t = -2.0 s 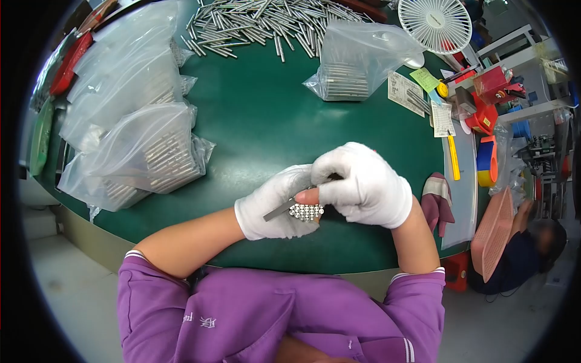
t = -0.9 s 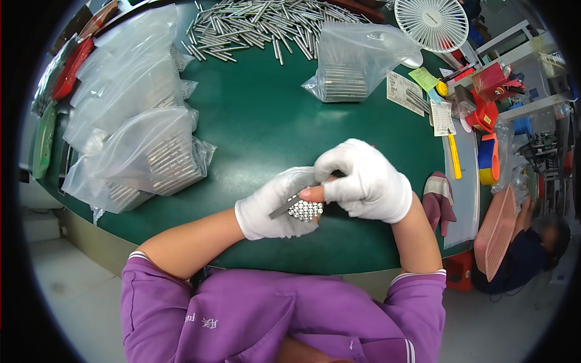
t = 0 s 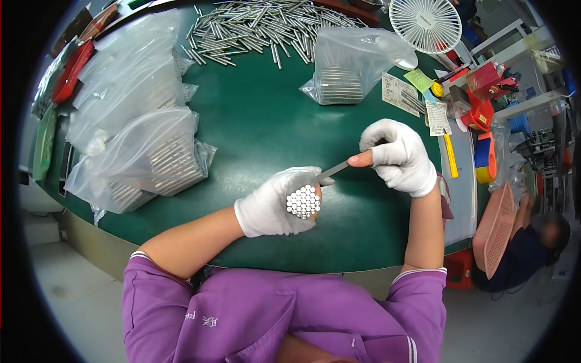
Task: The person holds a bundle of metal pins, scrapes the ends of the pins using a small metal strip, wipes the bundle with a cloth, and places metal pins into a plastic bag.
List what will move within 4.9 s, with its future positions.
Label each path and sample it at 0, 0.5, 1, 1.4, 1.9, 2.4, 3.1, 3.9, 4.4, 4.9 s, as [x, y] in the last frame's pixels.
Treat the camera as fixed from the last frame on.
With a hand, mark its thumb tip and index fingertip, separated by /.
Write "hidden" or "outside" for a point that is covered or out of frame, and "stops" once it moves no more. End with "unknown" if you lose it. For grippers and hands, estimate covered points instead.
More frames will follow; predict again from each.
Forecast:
thin metal file with red handle: [345, 165] [335, 172] [330, 174] [336, 168] [326, 175] [330, 170] [323, 180] [320, 181] [329, 175] [336, 168]
left hand: [312, 224]/[328, 184] [313, 223]/[321, 193] [312, 223]/[316, 200] [311, 225]/[320, 196] [313, 221]/[323, 194] stops
right hand: [373, 167]/[351, 164] [355, 190]/[319, 177] [350, 191]/[311, 181] [348, 185]/[312, 180] [338, 189]/[302, 184] [342, 188]/[306, 181] [333, 191]/[297, 191] [331, 191]/[294, 191] [335, 189]/[301, 189] [337, 184]/[305, 185]

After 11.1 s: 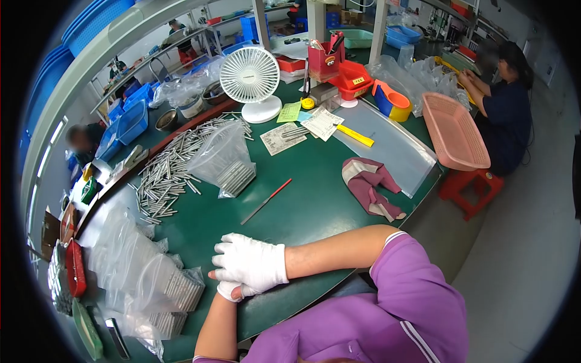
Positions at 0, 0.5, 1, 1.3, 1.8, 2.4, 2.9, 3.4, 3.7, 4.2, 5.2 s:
bundle of metal pins: hidden hidden [246, 257] [229, 252] [183, 254] [193, 253] [242, 261] [286, 290] [282, 287] stops
thin metal file with red handle: [267, 201] [267, 201] [267, 201] [267, 201] [267, 201] [267, 201] [267, 201] [267, 201] [267, 201] [267, 201] [295, 162]
maroon and gray cloth: [368, 183] [368, 183] [368, 183] [357, 179] [254, 296] [234, 239] [302, 228] [211, 265] [199, 245] [288, 209] [287, 202]
right hand: [237, 296]/[215, 274] [238, 294]/[220, 276] [246, 266]/[213, 231] [353, 190]/[358, 164] [278, 305]/[249, 306] [246, 250]/[237, 242] [315, 240]/[302, 230] [232, 268]/[212, 264] [212, 251]/[203, 245] [279, 191]/[276, 177] [294, 179]/[300, 156]

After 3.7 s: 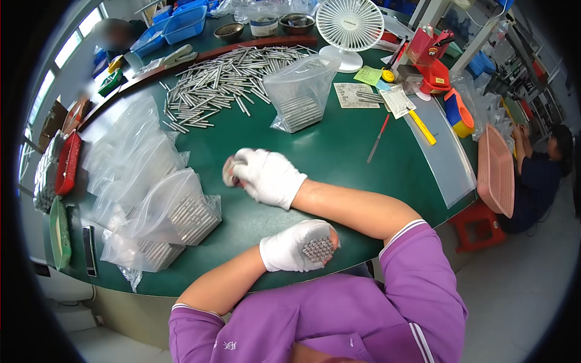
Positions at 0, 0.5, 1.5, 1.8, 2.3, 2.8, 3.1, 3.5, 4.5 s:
bundle of metal pins: [318, 250] [318, 246] [319, 246] [316, 246] [316, 246] [316, 231] [307, 210] [310, 218] [310, 221]
thin metal file with red handle: [379, 138] [379, 138] [386, 126] [331, 138] [430, 195] [478, 198] [377, 156] [329, 153] [327, 195]
maroon and gray cloth: [234, 172] [353, 169] [356, 162] [369, 135] [449, 225] [467, 222] [383, 154] [378, 148] [378, 148]
left hand: [325, 266]/[333, 249] [327, 262]/[333, 249] [327, 262]/[333, 248] [326, 262]/[333, 248] [326, 262]/[332, 247] [331, 244]/[331, 232] [326, 221]/[324, 209] [323, 231]/[326, 216] [323, 232]/[325, 214]
right hand: [245, 183]/[238, 173] [351, 147]/[349, 131] [377, 142]/[390, 123] [336, 152]/[339, 138] [427, 208]/[435, 200] [478, 209]/[485, 198] [374, 167]/[384, 150] [332, 161]/[325, 144] [337, 203]/[310, 202]

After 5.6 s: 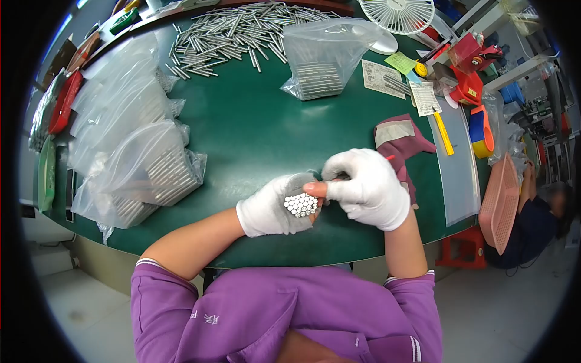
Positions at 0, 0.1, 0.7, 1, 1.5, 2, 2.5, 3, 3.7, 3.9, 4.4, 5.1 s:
thin metal file with red handle: [330, 181] [330, 181] [327, 180] [333, 179] [323, 183] [336, 178] [335, 177] [327, 185] [343, 181] [322, 187] [335, 184] [322, 189]
right hand: [332, 193]/[308, 190] [335, 193]/[308, 189] [337, 189]/[305, 186] [338, 190]/[311, 186] [327, 193]/[303, 188] [337, 193]/[313, 188] [341, 193]/[316, 188] [331, 198]/[304, 195] [348, 194]/[323, 187] [324, 198]/[299, 193] [341, 196]/[308, 190] [355, 194]/[330, 185]

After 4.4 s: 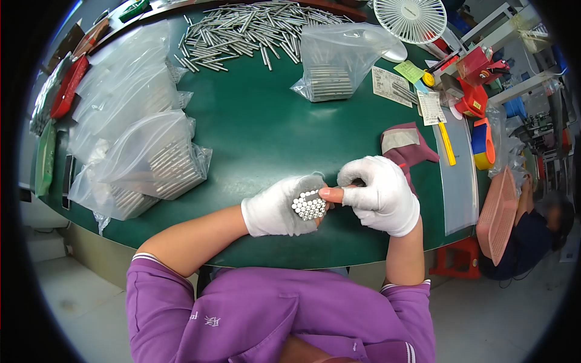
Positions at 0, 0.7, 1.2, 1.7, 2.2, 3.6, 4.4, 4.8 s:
thin metal file with red handle: [343, 187] [330, 192] [337, 189] [348, 191] [330, 197] [311, 203] [310, 210] [302, 208]
right hand: [348, 200]/[318, 192] [361, 198]/[338, 188] [338, 201]/[316, 197] [352, 203]/[326, 196] [332, 207]/[307, 206] [351, 203]/[320, 200] [349, 207]/[321, 205] [342, 207]/[310, 206]

